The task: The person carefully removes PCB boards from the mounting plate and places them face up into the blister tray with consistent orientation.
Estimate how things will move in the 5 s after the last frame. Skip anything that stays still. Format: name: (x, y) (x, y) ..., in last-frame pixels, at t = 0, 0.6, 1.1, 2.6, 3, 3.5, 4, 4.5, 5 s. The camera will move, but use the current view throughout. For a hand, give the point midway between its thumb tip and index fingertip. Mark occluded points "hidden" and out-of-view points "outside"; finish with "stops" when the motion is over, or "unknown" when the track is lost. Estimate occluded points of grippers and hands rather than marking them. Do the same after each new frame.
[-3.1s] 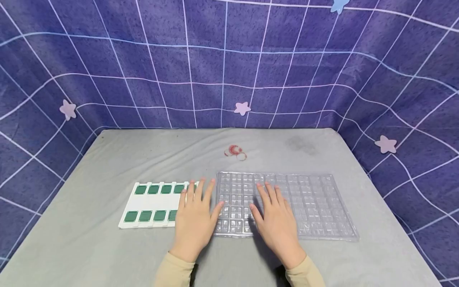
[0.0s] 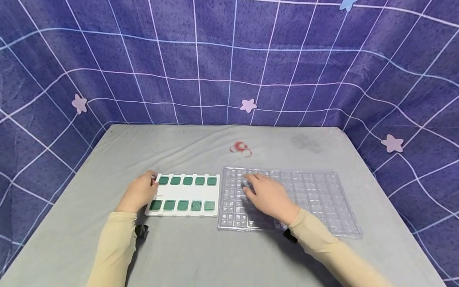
small green PCB: (212, 181) (211, 181) (212, 181) (212, 180) (212, 180) (219, 175) (228, 170) (231, 173) (231, 173)
right hand: (239, 182) (211, 179) (207, 183) (208, 182) (209, 182) (215, 176) (225, 172) (227, 174) (227, 174)

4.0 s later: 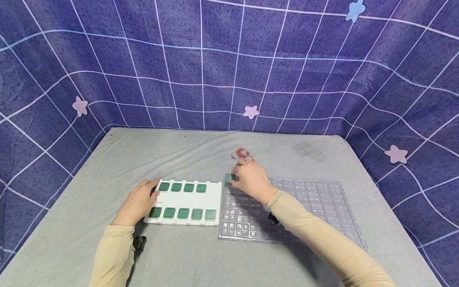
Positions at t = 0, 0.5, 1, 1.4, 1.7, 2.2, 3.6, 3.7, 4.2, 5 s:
right hand: (226, 179) (229, 181) (229, 182) (229, 182) (229, 182) (225, 184) (207, 216) stops

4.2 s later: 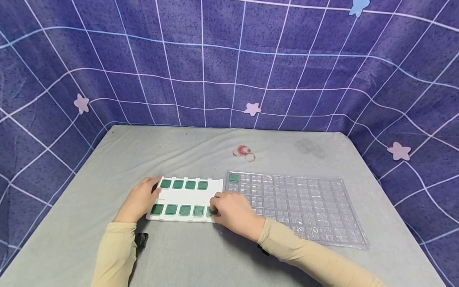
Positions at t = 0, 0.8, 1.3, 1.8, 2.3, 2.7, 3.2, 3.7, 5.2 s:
small green PCB: (212, 210) (213, 209) (221, 201) (236, 184) (244, 178) stops
right hand: (210, 214) (211, 212) (219, 203) (231, 186) (240, 180) (241, 180) (240, 181) (240, 181) (200, 189)

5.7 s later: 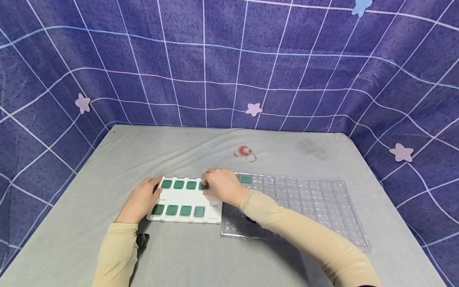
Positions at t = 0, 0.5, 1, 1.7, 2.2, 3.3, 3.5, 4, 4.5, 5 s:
small green PCB: (204, 186) (203, 186) (204, 184) (212, 184) (223, 184) (234, 188) stops
right hand: (199, 190) (199, 189) (200, 190) (208, 189) (220, 186) (230, 190) stops

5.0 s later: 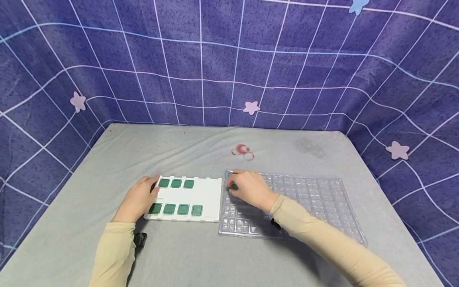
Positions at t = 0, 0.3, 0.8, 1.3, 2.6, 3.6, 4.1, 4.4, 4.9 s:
small green PCB: (196, 210) (196, 210) (196, 210) (197, 210) (196, 210) (197, 209) (199, 207) (201, 208) (206, 206)
right hand: (224, 190) (219, 193) (203, 205) (195, 215) (194, 212) (194, 211) (197, 209) (199, 211) (205, 208)

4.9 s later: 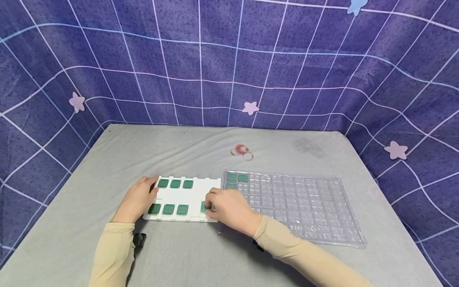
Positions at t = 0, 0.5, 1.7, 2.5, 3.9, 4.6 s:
small green PCB: (206, 206) (216, 201) (243, 188) (243, 188) hidden (242, 189)
right hand: (204, 209) (213, 203) (238, 191) (240, 190) (211, 194) (183, 207)

